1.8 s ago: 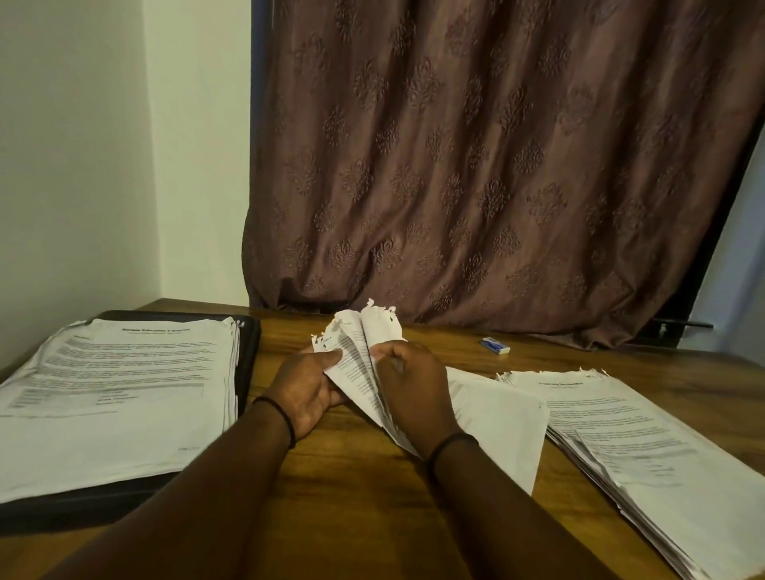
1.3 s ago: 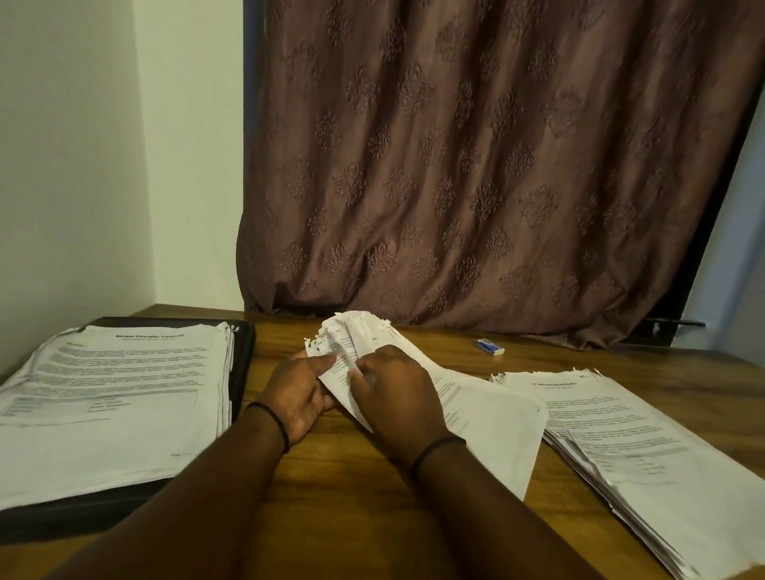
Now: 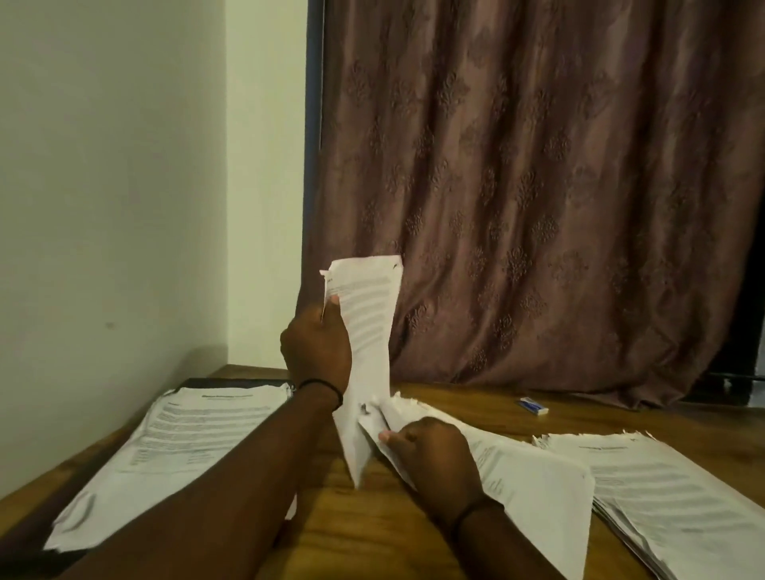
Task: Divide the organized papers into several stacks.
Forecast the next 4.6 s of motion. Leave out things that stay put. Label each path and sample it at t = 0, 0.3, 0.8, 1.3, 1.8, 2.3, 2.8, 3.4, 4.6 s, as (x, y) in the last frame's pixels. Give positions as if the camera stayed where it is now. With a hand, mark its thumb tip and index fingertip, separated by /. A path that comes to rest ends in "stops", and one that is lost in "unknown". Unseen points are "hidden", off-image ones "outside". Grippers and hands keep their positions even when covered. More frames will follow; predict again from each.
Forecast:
stack of printed papers: (496, 472) (514, 458) (560, 286) (483, 336) (483, 469) (498, 475) (447, 428) (444, 357) (411, 480)
thick stack of printed papers: (669, 502) (669, 502) (669, 502) (669, 502) (669, 502) (669, 502) (669, 502) (669, 502) (711, 520)
printed paper sheet: (362, 347) (359, 329) (431, 288) hidden hidden hidden hidden hidden hidden
left hand: (330, 296)/(334, 314) (308, 265)/(320, 278) (389, 249)/(407, 254) (367, 314)/(433, 313) (356, 441)/(350, 439) (392, 390)/(409, 426) (395, 366)/(391, 360) (412, 328)/(407, 318) (551, 446)/(539, 474)
right hand: (385, 429)/(401, 453) (464, 393)/(473, 373) (467, 253)/(464, 249) (440, 359)/(432, 327) (397, 448)/(381, 426) (413, 420)/(411, 430) (479, 382)/(483, 374) (490, 329)/(495, 322) (606, 471)/(607, 464)

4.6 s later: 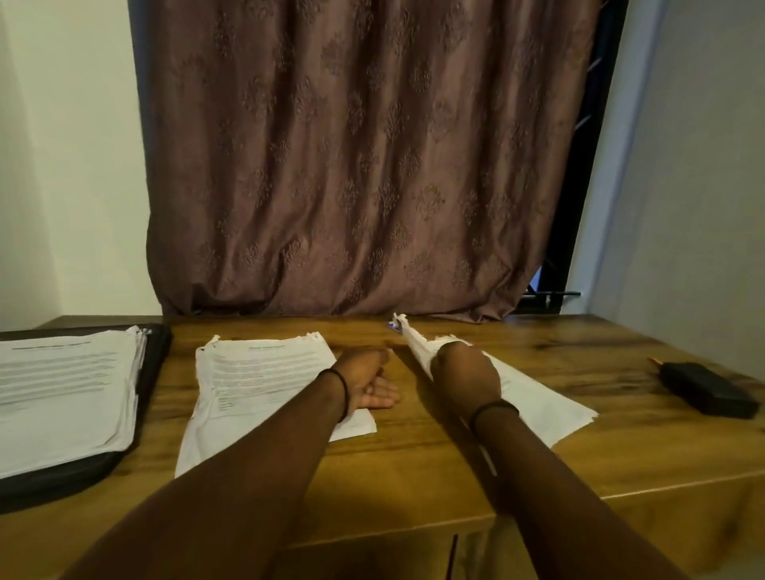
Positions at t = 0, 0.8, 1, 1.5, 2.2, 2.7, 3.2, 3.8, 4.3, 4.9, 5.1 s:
thick stack of printed papers: (496, 385) (445, 382) (444, 382) (435, 379) (433, 377) (438, 377) stops
left hand: (394, 351)/(388, 377) (376, 334)/(393, 344) (375, 349)/(387, 340) (375, 344)/(381, 338) (374, 334)/(376, 335) (375, 340)/(379, 333) (373, 325)/(382, 330) (380, 340)/(382, 332) (381, 351)/(381, 336) (380, 335)/(381, 326) (384, 341)/(382, 327)
right hand: (436, 365)/(439, 360) (383, 340)/(392, 359) (402, 335)/(401, 353) (405, 327)/(406, 337) (387, 340)/(411, 307) (378, 330)/(394, 327) (413, 339)/(417, 321) (401, 349)/(400, 341) (409, 342)/(408, 341) (392, 346)/(414, 325) (394, 344)/(415, 324)

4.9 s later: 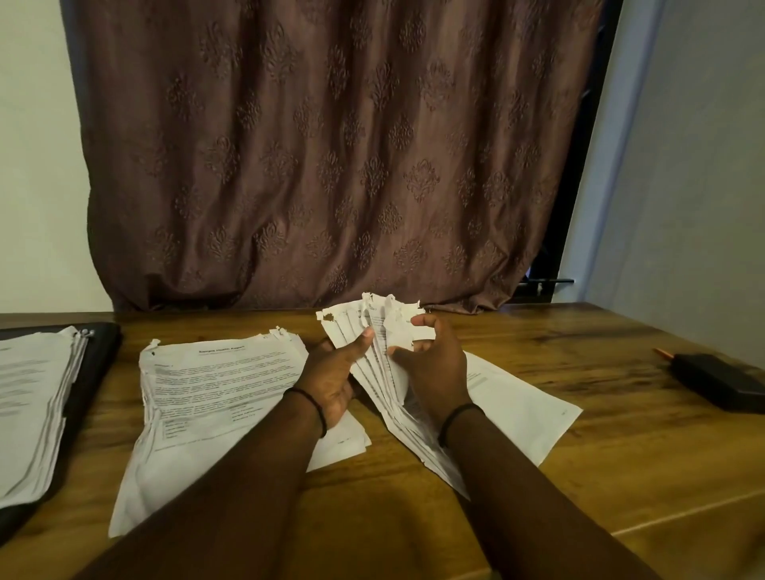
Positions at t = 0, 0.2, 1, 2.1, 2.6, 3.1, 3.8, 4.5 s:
thick stack of printed papers: (452, 387) (452, 388) (451, 390) (428, 365) (508, 286) (452, 305) (298, 385) (315, 390)
left hand: (373, 333)/(373, 322) (376, 340)/(373, 323) (383, 343)/(375, 322) (380, 330)/(381, 312) (470, 189)/(475, 188) (422, 285)/(420, 256) (219, 358)/(243, 345) (150, 334)/(226, 340)
right hand: (387, 346)/(412, 320) (388, 343)/(413, 320) (384, 337)/(389, 342) (442, 306)/(472, 293) (575, 227)/(586, 216) (504, 304)/(509, 286) (250, 337)/(246, 340) (201, 390)/(215, 383)

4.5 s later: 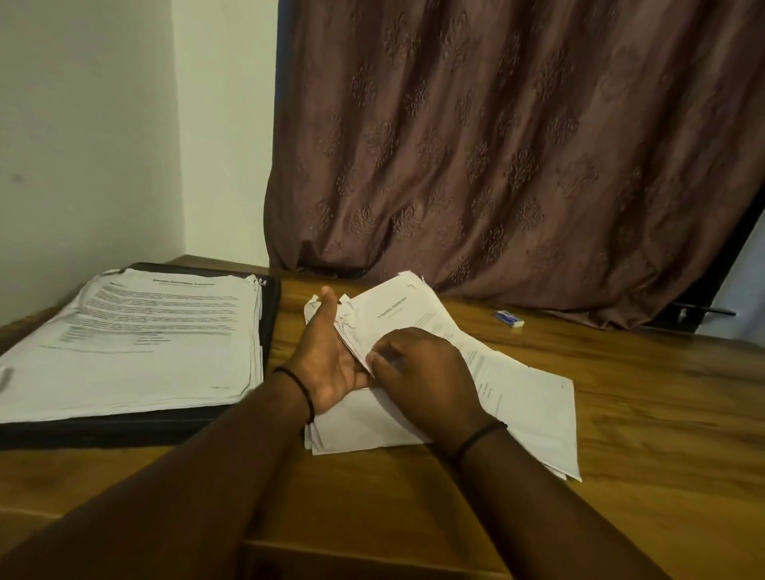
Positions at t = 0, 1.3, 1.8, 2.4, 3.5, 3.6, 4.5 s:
thick stack of printed papers: (460, 371) (465, 381) (471, 383) stops
left hand: (329, 292)/(380, 309) (334, 304)/(375, 319) (358, 316)/(381, 325) (330, 301)/(377, 317) (329, 301)/(375, 313) (324, 296)/(379, 315) (326, 301)/(378, 319)
right hand: (368, 348)/(373, 344) (370, 340)/(380, 321) (435, 324)/(427, 305) (370, 351)/(378, 329) (357, 354)/(372, 339) (365, 348)/(371, 345) (378, 339)/(381, 326)

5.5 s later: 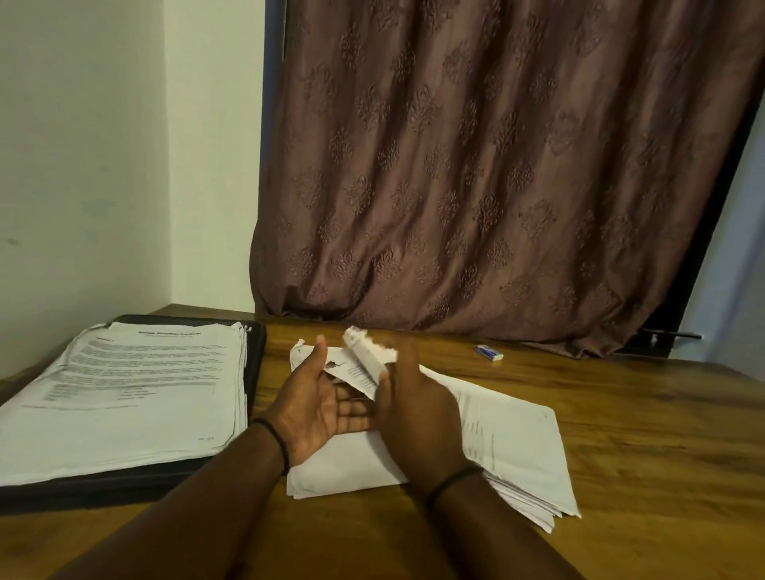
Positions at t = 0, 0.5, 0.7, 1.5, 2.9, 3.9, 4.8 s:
thick stack of printed papers: (460, 425) (446, 383) (468, 335) (499, 315) (448, 423) (316, 414) (405, 375)
left hand: (323, 340)/(369, 364) (364, 357)/(373, 346) (394, 274)/(402, 266) (458, 310)/(463, 299) (362, 374)/(348, 373) (151, 388)/(108, 367) (343, 301)/(334, 334)
right hand: (380, 365)/(389, 335) (422, 346)/(437, 322) (501, 296)/(548, 273) (547, 325)/(552, 316) (492, 388)/(498, 394) (354, 364)/(362, 375) (450, 350)/(456, 365)

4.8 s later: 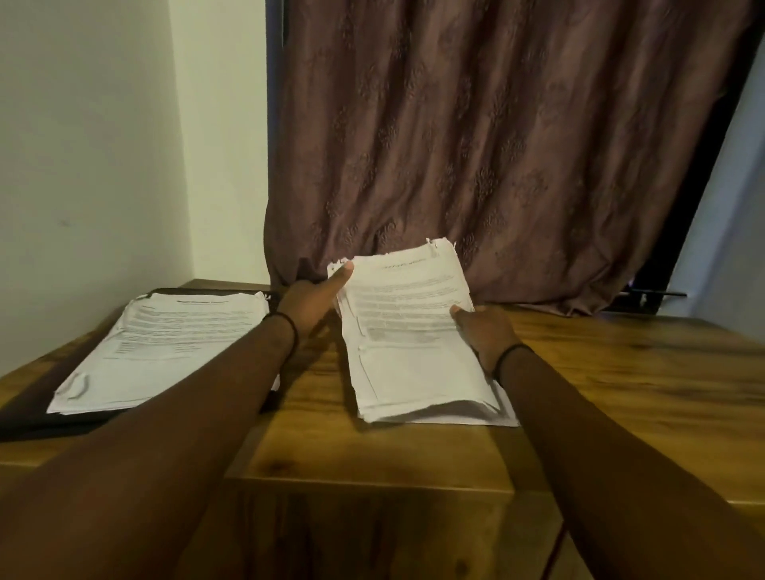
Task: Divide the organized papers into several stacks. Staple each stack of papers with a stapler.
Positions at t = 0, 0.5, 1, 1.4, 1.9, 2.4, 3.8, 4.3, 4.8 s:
thick stack of printed papers: (409, 329) (373, 325) (340, 322) (418, 317) (499, 279) (560, 345) (487, 352) (436, 366) (432, 368)
right hand: (447, 307)/(453, 321) (406, 363)/(415, 346) (451, 319)/(444, 336) (455, 313)/(446, 304) (533, 325)/(533, 322) (631, 344)/(637, 351) (549, 347)/(546, 347) (501, 355)/(500, 355) (505, 358)/(498, 363)

